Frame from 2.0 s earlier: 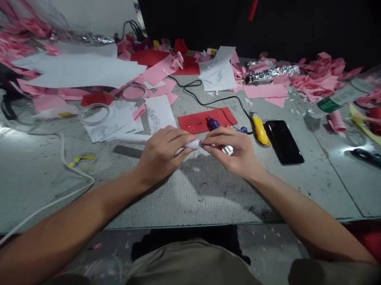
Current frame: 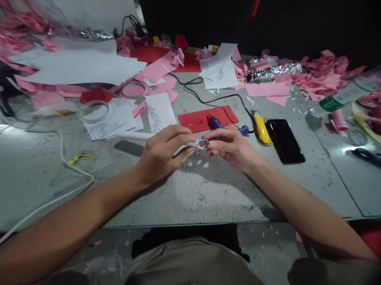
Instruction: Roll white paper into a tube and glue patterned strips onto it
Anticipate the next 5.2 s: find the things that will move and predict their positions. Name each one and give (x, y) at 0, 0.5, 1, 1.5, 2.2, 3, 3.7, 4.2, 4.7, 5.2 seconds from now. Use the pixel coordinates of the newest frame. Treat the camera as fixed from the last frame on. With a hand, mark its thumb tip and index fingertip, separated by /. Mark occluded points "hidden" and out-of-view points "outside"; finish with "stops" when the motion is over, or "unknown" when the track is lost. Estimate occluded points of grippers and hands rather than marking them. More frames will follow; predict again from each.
white paper tube: (155, 139) (159, 142) (160, 145) (152, 144) (146, 150) (127, 153) (122, 153) stops
blue hot glue gun: (218, 124) (218, 124) (218, 124) (221, 131) (227, 118) (229, 129) (214, 142) (211, 143) stops
left hand: (194, 145)/(197, 143) (194, 142)/(195, 139) (194, 144)/(197, 138) (192, 144)/(190, 147) (191, 149)/(202, 143) (185, 139)/(188, 135) (180, 140)/(179, 147) (180, 141)/(179, 147) stops
right hand: (208, 146)/(204, 139) (206, 150)/(202, 126) (206, 141)/(205, 129) (228, 130)/(217, 124) (226, 130)/(229, 123) (215, 142)/(229, 140) (209, 148)/(223, 151) stops

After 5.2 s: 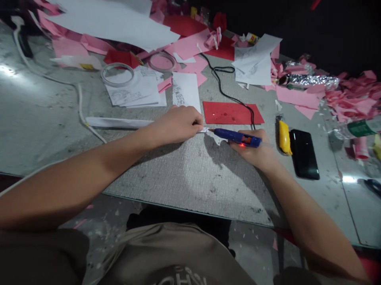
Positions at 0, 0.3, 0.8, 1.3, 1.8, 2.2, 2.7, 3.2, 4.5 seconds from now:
white paper tube: (144, 125) (144, 124) (144, 125) (144, 125) (144, 125) (152, 128) (163, 129) (171, 142) (195, 130)
blue hot glue gun: (237, 138) (237, 138) (237, 139) (236, 139) (247, 132) (256, 118) (282, 108) stops
left hand: (199, 128)/(199, 135) (199, 128)/(199, 135) (200, 128)/(199, 135) (199, 128)/(198, 135) (199, 128)/(199, 136) (211, 134)/(209, 140) (224, 117)/(224, 121) (230, 128)/(233, 125) (225, 137)/(225, 128)
right hand: (231, 144)/(245, 149) (232, 144)/(246, 149) (230, 144)/(245, 150) (231, 145)/(242, 150) (236, 137)/(246, 142) (254, 129)/(250, 115) (228, 140)/(221, 132) (229, 138)/(220, 139) (259, 131)/(266, 123)

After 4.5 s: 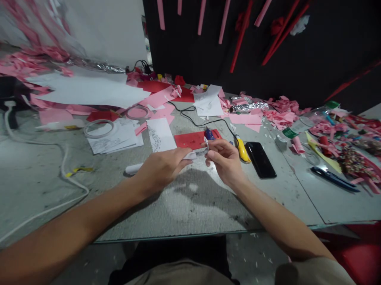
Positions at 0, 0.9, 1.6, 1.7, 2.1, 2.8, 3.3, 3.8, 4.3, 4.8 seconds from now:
white paper tube: (166, 162) (165, 162) (165, 162) (164, 162) (161, 160) (158, 162) (156, 161) (156, 161) (153, 162) (158, 163)
right hand: (207, 153)/(211, 147) (207, 158)/(202, 159) (203, 161)/(199, 162) (202, 161)/(199, 158) (202, 161)/(199, 159) (201, 163)/(194, 164) (198, 165)/(191, 163) (196, 163)/(189, 164) (196, 165)/(189, 165) (193, 163)/(189, 165)

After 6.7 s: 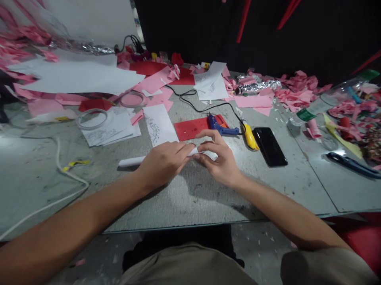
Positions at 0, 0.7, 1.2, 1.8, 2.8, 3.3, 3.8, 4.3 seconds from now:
white paper tube: (158, 158) (157, 151) (156, 150) (157, 148) (157, 151) (158, 155) (153, 148) (157, 153)
left hand: (190, 155)/(191, 150) (188, 152)/(189, 144) (192, 153)/(188, 146) (191, 153)/(189, 145) (192, 151)/(188, 145) (192, 156)/(187, 150) (188, 150)/(184, 144) (191, 153)/(188, 148)
right hand: (196, 154)/(196, 155) (204, 148)/(203, 140) (199, 150)/(198, 149) (199, 153)/(197, 151) (197, 151)/(197, 148) (196, 149)/(200, 154) (198, 151)/(194, 143) (200, 150)/(198, 150)

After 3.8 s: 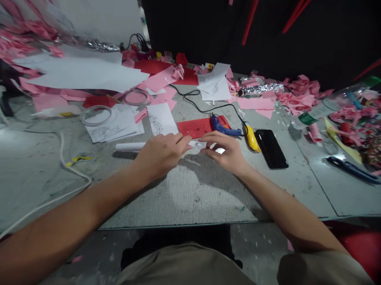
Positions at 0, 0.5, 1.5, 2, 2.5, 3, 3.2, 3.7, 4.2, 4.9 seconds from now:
white paper tube: (157, 146) (161, 152) (163, 154) (161, 155) (160, 153) (161, 153) stops
left hand: (191, 149)/(187, 143) (194, 152)/(191, 148) (197, 154)/(193, 151) (196, 157)/(196, 149) (194, 153)/(190, 149) (194, 153)/(191, 148) (194, 152)/(190, 148) (194, 151)/(190, 147) (194, 153)/(190, 148) (196, 157)/(191, 154)
right hand: (201, 151)/(198, 142) (204, 150)/(202, 149) (207, 149)/(201, 151) (202, 149)/(199, 153) (203, 147)/(200, 151) (203, 149)/(201, 151) (203, 148)/(201, 150) (204, 149)/(200, 148) (205, 144)/(199, 149) (200, 153)/(200, 153)

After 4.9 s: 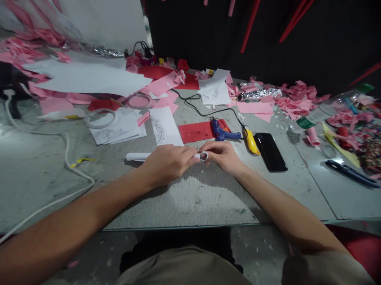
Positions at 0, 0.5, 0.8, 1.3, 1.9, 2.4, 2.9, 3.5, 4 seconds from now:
white paper tube: (164, 158) (164, 156) (162, 155) (192, 141) (176, 123) stops
small patterned white paper: (117, 126) (117, 126) (117, 126) (117, 126) (117, 126) (129, 122) (136, 91) (203, 137) (200, 140)
left hand: (197, 159)/(192, 157) (196, 158)/(193, 152) (195, 157)/(193, 148) (189, 147)/(188, 142) (159, 121)/(160, 116) (128, 130)/(120, 135) (149, 101)/(150, 110) (200, 147)/(195, 129) (198, 152)/(196, 144)
right hand: (201, 155)/(201, 155) (203, 151)/(201, 150) (203, 152)/(201, 146) (227, 127)/(226, 124) (206, 141)/(205, 141) (204, 144)/(201, 145) (203, 141)/(200, 140) (208, 138)/(205, 143) (211, 140)/(204, 146)

